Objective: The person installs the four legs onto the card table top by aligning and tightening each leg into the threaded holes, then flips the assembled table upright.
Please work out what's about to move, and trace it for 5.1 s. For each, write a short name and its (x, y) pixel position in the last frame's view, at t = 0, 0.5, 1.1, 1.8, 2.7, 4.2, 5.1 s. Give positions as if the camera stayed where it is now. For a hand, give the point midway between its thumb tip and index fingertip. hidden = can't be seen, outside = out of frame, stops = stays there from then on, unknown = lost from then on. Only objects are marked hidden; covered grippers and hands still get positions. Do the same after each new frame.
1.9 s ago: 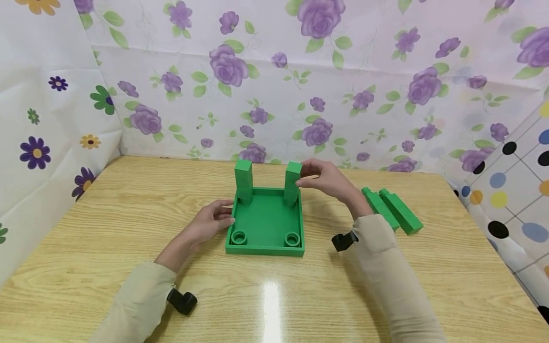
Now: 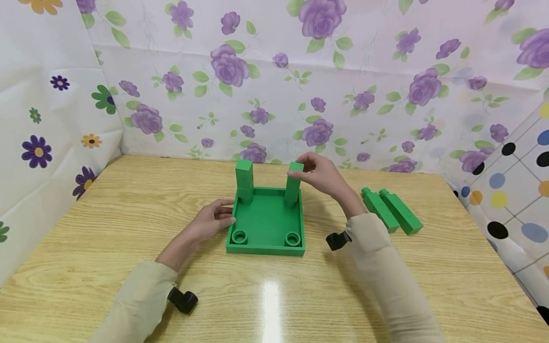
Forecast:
right hand: (289, 168) (293, 165) (287, 169) (288, 172) (289, 173) (321, 176) (375, 204)

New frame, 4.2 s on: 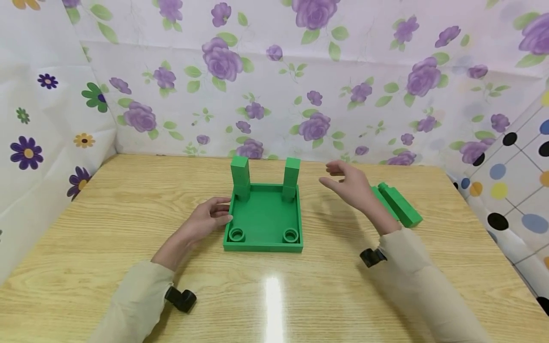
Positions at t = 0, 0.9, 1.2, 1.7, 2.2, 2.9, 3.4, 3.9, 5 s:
green square table leg: (383, 203) (383, 203) (377, 205) (378, 204) (372, 201) (359, 185) (340, 191) (307, 191) (236, 212)
right hand: (318, 172) (374, 199) (378, 207) (379, 212) (376, 208) (369, 190) (352, 184) (312, 178) (231, 191)

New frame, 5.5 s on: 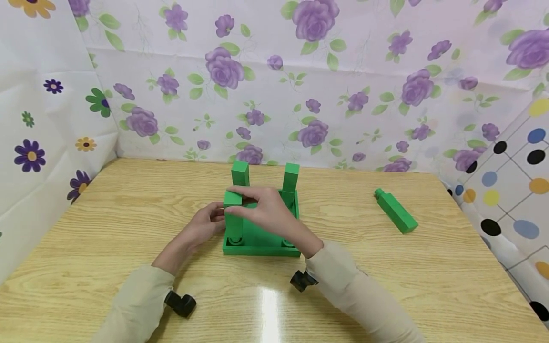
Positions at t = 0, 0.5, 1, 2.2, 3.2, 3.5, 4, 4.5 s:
right hand: (225, 199) (226, 205) (227, 206) (234, 211) (234, 198) (233, 202) (227, 206) (229, 210)

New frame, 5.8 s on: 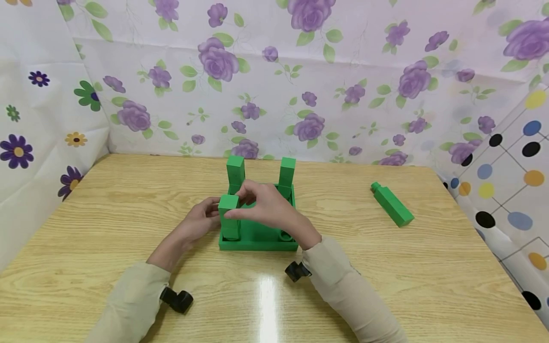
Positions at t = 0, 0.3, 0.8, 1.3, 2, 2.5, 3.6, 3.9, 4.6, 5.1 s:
right hand: (230, 210) (226, 203) (227, 199) (227, 206) (230, 211) (226, 207) (223, 207) (220, 208) (220, 199) (223, 202)

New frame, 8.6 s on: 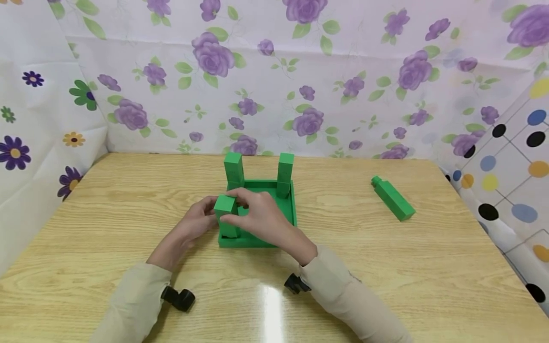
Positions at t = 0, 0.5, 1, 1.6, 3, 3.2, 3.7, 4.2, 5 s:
green square table leg: (393, 198) (393, 198) (393, 198) (393, 198) (389, 189) (383, 185) (366, 186) (348, 192) (313, 202)
right hand: (221, 206) (255, 209) (327, 203) (394, 192) (393, 197) (389, 192) (374, 184) (349, 188) (309, 191)

